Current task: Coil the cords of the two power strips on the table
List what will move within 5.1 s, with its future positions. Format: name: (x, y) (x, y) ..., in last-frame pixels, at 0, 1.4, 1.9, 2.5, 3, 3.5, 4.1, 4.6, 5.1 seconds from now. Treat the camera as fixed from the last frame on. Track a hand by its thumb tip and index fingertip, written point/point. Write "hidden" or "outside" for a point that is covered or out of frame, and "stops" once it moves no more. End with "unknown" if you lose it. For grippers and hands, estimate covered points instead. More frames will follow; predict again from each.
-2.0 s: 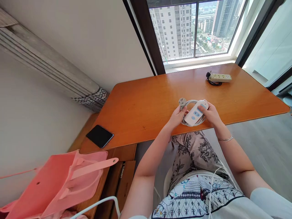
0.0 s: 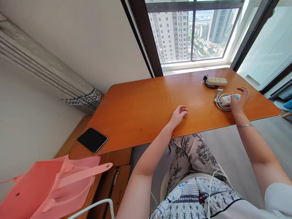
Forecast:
left hand: (185, 112)/(186, 108) (168, 105)/(170, 103) (169, 107)/(170, 105) stops
right hand: (232, 93)/(235, 90) (183, 109)/(182, 108) (183, 109)/(183, 109) (184, 110)/(183, 109) (183, 110)/(182, 110) (183, 110)/(182, 110) (198, 115)/(195, 111) (224, 110)/(230, 104) (215, 112)/(214, 105)

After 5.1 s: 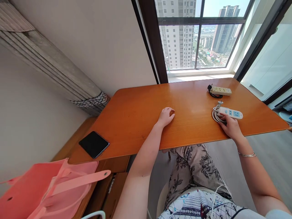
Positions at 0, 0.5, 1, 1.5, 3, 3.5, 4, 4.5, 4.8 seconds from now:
white power strip with white cord: (230, 113) (187, 112) (181, 111) (181, 111) (200, 93) (203, 93) (206, 92) (207, 90) (213, 89)
left hand: (174, 114)/(175, 112) (171, 109)/(174, 110) (170, 110)/(173, 110) (167, 109)/(170, 109) (162, 106)/(159, 102) (154, 106)/(151, 105) (150, 108)/(147, 107) (158, 106)/(158, 106) (159, 102)/(160, 106)
right hand: (219, 121)/(219, 114) (184, 124)/(179, 123) (184, 106)/(182, 106) (182, 118)/(181, 107) (202, 94)/(201, 97) (207, 94)/(204, 97) (209, 94)/(206, 96) (209, 93)/(210, 91) (215, 93)/(217, 90)

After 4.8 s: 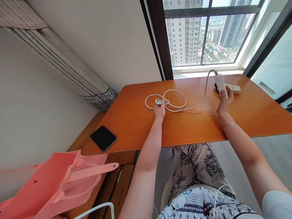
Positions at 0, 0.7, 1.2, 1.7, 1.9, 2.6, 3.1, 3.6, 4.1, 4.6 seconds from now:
white power strip with white cord: (221, 86) (235, 93) (231, 93) (229, 94) (229, 94) (230, 94) (240, 96) (247, 107) (242, 103) (245, 105)
left hand: (164, 99)/(165, 103) (174, 110)/(178, 100) (173, 109)/(166, 98) (172, 109)/(172, 107) (173, 109)/(171, 110) (149, 101)/(144, 100) (156, 100)/(153, 105) (138, 102)/(135, 113) (138, 102)/(133, 114) (142, 100)/(137, 112)
right hand: (223, 90)/(225, 87) (239, 95)/(235, 96) (236, 95)/(232, 96) (233, 95)/(231, 97) (233, 95)/(231, 97) (233, 95)/(231, 97) (242, 97)/(241, 98) (245, 110)/(246, 107) (243, 104)/(245, 103) (176, 103)/(173, 97)

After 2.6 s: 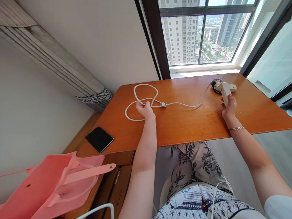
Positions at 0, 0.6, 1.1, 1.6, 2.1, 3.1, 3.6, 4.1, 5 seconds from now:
white power strip with white cord: (226, 93) (236, 95) (242, 105) (238, 102) (241, 103) (241, 103) (230, 103) (230, 103) (248, 103)
left hand: (146, 101)/(141, 100) (152, 100)/(150, 104) (134, 102)/(131, 113) (134, 102)/(129, 114) (138, 100)/(133, 112) (125, 98)/(122, 107) (128, 105)/(124, 107) (130, 106)/(126, 106) (126, 109)/(122, 109)
right hand: (229, 94)/(228, 95) (238, 96)/(238, 97) (241, 108)/(242, 105) (239, 103)/(241, 102) (173, 103)/(170, 96) (222, 89)/(221, 84) (248, 94)/(249, 87) (219, 96)/(219, 90) (235, 102)/(233, 100)

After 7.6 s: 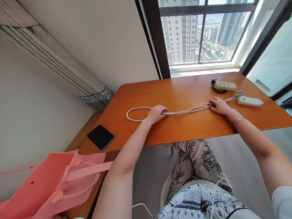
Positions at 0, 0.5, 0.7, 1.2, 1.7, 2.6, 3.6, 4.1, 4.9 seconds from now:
white power strip with white cord: (250, 102) (249, 101) (248, 101) (257, 101) (259, 101) (257, 103) stops
beige power strip with black cord: (225, 86) (225, 86) (225, 86) (225, 86) (225, 86) (226, 86) (214, 84) (198, 83) (231, 73)
left hand: (166, 114)/(167, 112) (169, 113)/(161, 115) (168, 114)/(162, 115) (155, 113)/(154, 113) (148, 113)/(145, 114) (153, 113)/(152, 108) (164, 109)/(165, 105) (186, 102)/(174, 91) (166, 85)/(160, 77)
right hand: (211, 106)/(208, 104) (211, 111)/(211, 108) (211, 110)/(213, 108) (218, 107)/(223, 109) (220, 106)/(226, 108) (220, 93)/(223, 88) (210, 90)/(212, 80) (191, 86)/(193, 70) (222, 81)/(231, 60)

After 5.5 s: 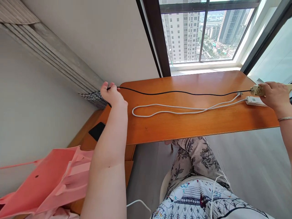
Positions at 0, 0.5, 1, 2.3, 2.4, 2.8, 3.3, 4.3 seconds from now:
beige power strip with black cord: (262, 90) (261, 95) (259, 97) (259, 95) (256, 94) (251, 95) (252, 95) (242, 99)
left hand: (114, 87)/(107, 83) (138, 99)/(136, 98) (146, 102)/(144, 98) (174, 98)/(175, 97) (173, 94)/(174, 94) (169, 81)/(172, 82) (175, 64)/(178, 64) (169, 39)/(174, 46)
right hand: (260, 93)/(257, 85) (259, 98)/(257, 91) (256, 97)/(252, 92) (197, 106)/(198, 105) (195, 105)/(199, 104) (188, 95)/(193, 94) (188, 65)/(194, 77) (179, 81)/(186, 75)

